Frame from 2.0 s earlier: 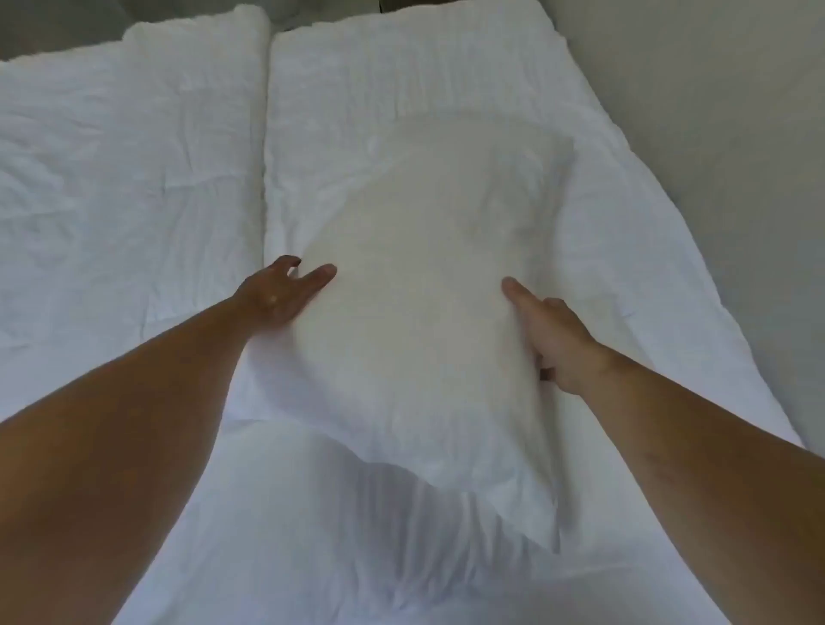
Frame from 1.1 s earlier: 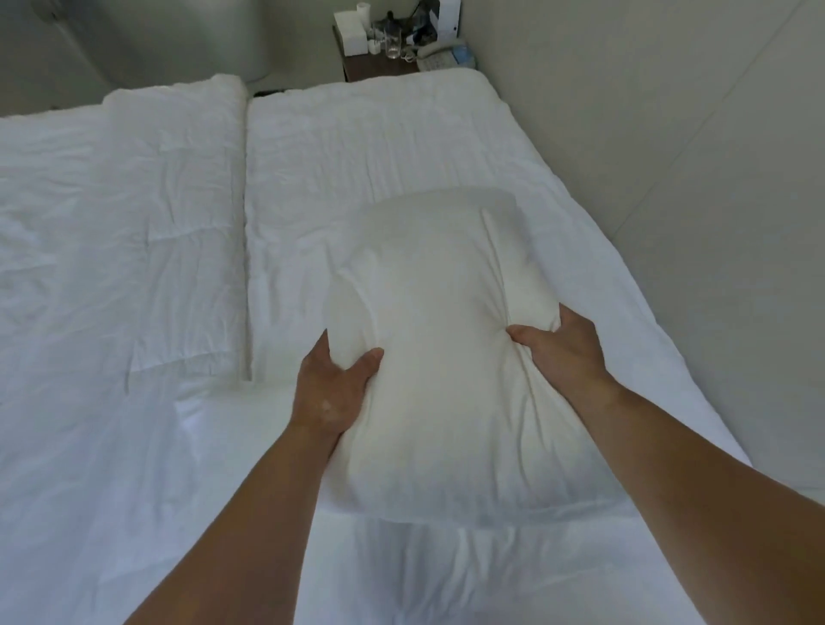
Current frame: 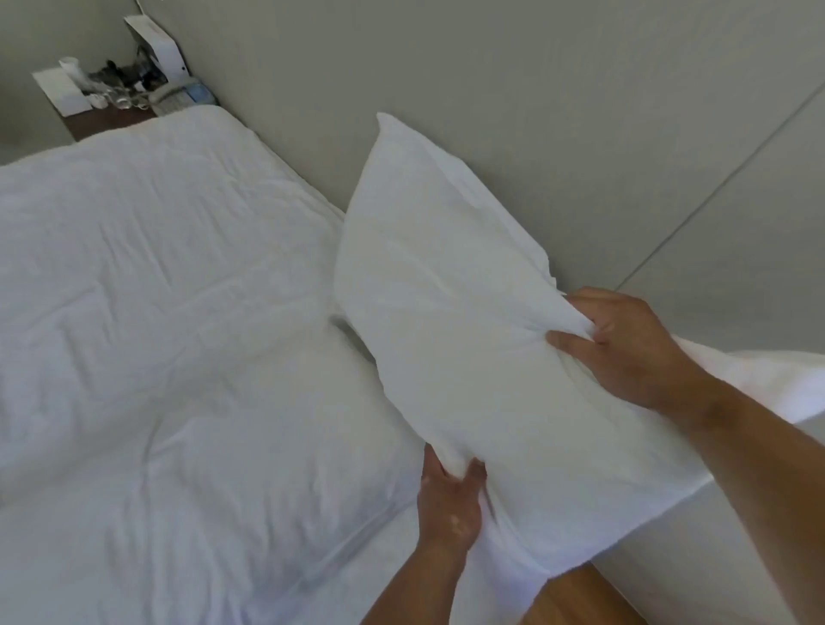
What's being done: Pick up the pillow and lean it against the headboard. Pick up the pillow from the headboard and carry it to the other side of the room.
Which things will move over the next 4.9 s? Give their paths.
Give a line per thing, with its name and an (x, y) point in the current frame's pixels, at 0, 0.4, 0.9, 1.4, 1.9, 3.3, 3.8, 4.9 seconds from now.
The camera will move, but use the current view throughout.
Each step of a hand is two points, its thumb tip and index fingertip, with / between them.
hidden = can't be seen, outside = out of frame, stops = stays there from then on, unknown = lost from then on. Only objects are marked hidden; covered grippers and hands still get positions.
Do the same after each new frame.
white pillow: (490, 367) (491, 389) (487, 380) (467, 392) (501, 360) (480, 353) (371, 296) (371, 296)
white pillow: (193, 490) (193, 490) (193, 490) (193, 490) (193, 490) (193, 490) (193, 490) (210, 537)
left hand: (483, 460)/(454, 428) (474, 448)/(459, 440) (485, 292)/(514, 236) (418, 257)/(430, 237) (435, 217)/(444, 201) (406, 226)/(414, 208) (391, 241)/(393, 190) (231, 570)/outside
right hand: (554, 338)/(545, 333) (567, 400)/(553, 363) (577, 418)/(590, 353) (620, 449)/(644, 425) (678, 409)/(696, 398) (619, 386)/(635, 373) (603, 402)/(620, 345) (169, 478)/(172, 418)

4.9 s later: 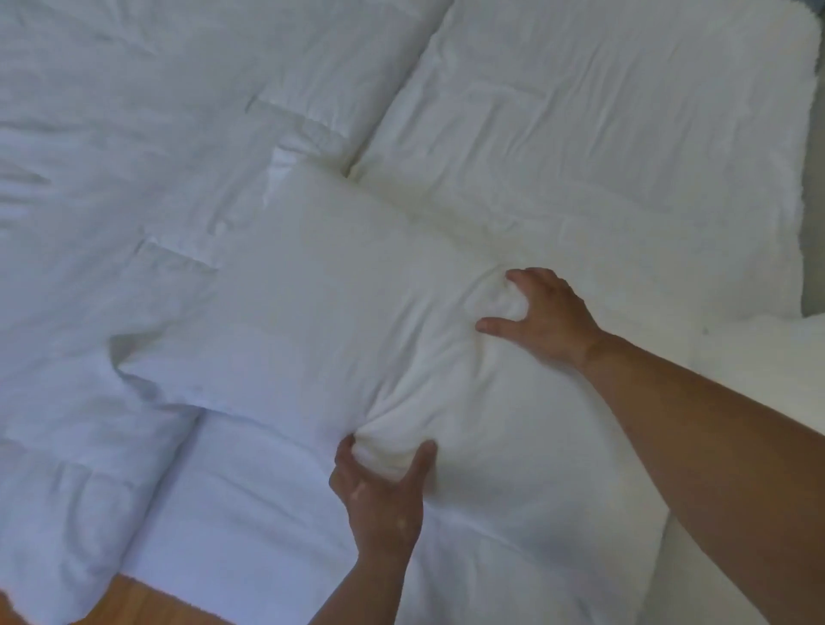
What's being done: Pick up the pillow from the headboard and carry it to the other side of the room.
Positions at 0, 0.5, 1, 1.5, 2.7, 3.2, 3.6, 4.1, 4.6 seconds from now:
white pillow: (412, 367) (402, 349) (427, 395) (401, 528) outside outside outside outside outside
left hand: (433, 444)/(351, 432) (433, 413)/(367, 414) (421, 464)/(407, 449) outside/(286, 547) unknown
right hand: (475, 325)/(509, 275) (466, 311)/(477, 276) (482, 346)/(484, 316) (509, 501)/(522, 449) unknown

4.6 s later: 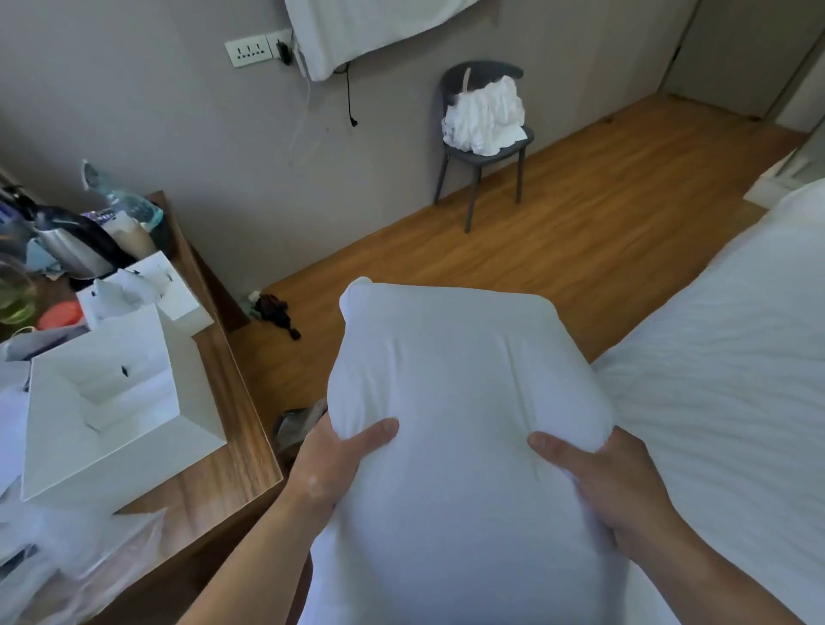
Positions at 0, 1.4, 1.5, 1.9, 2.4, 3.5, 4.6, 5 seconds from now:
white pillow: (464, 445) (543, 113) (563, 101) (635, 75) (704, 39) outside outside outside
left hand: (403, 424)/(381, 402) (524, 101)/(520, 81) (543, 90)/(537, 72) (618, 57)/(608, 58) (692, 21)/(684, 30) outside outside outside
right hand: (528, 443)/(549, 429) (574, 118)/(591, 113) (595, 106)/(612, 100) (663, 76)/(680, 80) (733, 27)/(757, 43) outside outside outside

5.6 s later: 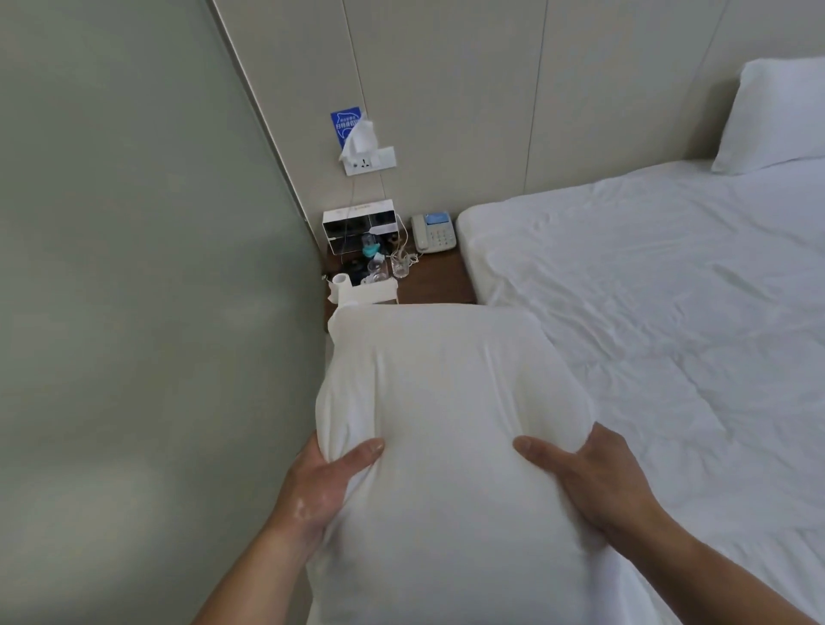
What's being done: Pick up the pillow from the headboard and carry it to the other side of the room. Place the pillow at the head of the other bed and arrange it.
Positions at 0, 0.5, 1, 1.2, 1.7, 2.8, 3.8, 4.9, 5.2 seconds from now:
white pillow: (454, 457) (444, 297) (458, 220) (487, 198) (556, 169) (577, 193) (560, 193) (554, 174) (549, 137)
left hand: (383, 447)/(366, 420) (403, 281)/(391, 275) (425, 208)/(417, 195) (456, 186)/(450, 174) (530, 155)/(525, 148) (586, 167)/(582, 172) (540, 174)/(532, 184) (521, 171)/(519, 171) (516, 132)/(514, 127)
right hand: (518, 441)/(538, 427) (490, 288)/(506, 290) (496, 219)/(510, 217) (524, 200)/(536, 198) (587, 171)/(604, 173) (582, 195)/(587, 217) (599, 171)/(600, 163) (606, 159)/(609, 156) (602, 124)/(604, 119)

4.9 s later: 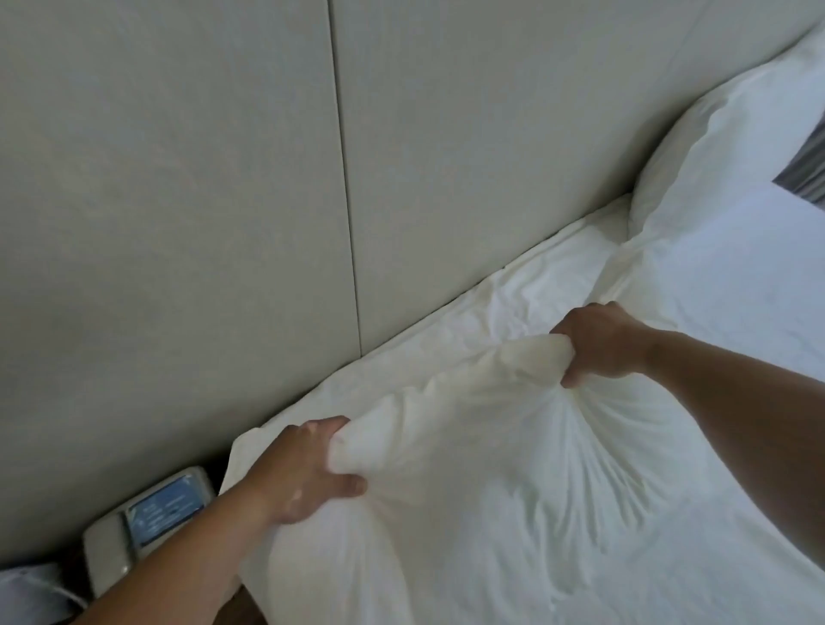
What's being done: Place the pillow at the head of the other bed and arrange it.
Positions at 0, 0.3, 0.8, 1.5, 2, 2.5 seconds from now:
white pillow: (464, 470) (433, 390) (391, 351) (391, 348) (391, 360) (414, 374)
left hand: (371, 485)/(359, 444) (325, 415)/(308, 356) (315, 381)/(275, 305) (290, 338)/(274, 322) (290, 355)/(272, 332) (329, 405)/(315, 345)
right hand: (564, 386)/(559, 361) (552, 313)/(546, 286) (515, 273)/(487, 214) (516, 230)/(508, 214) (525, 241)/(504, 210) (659, 492)/(660, 431)

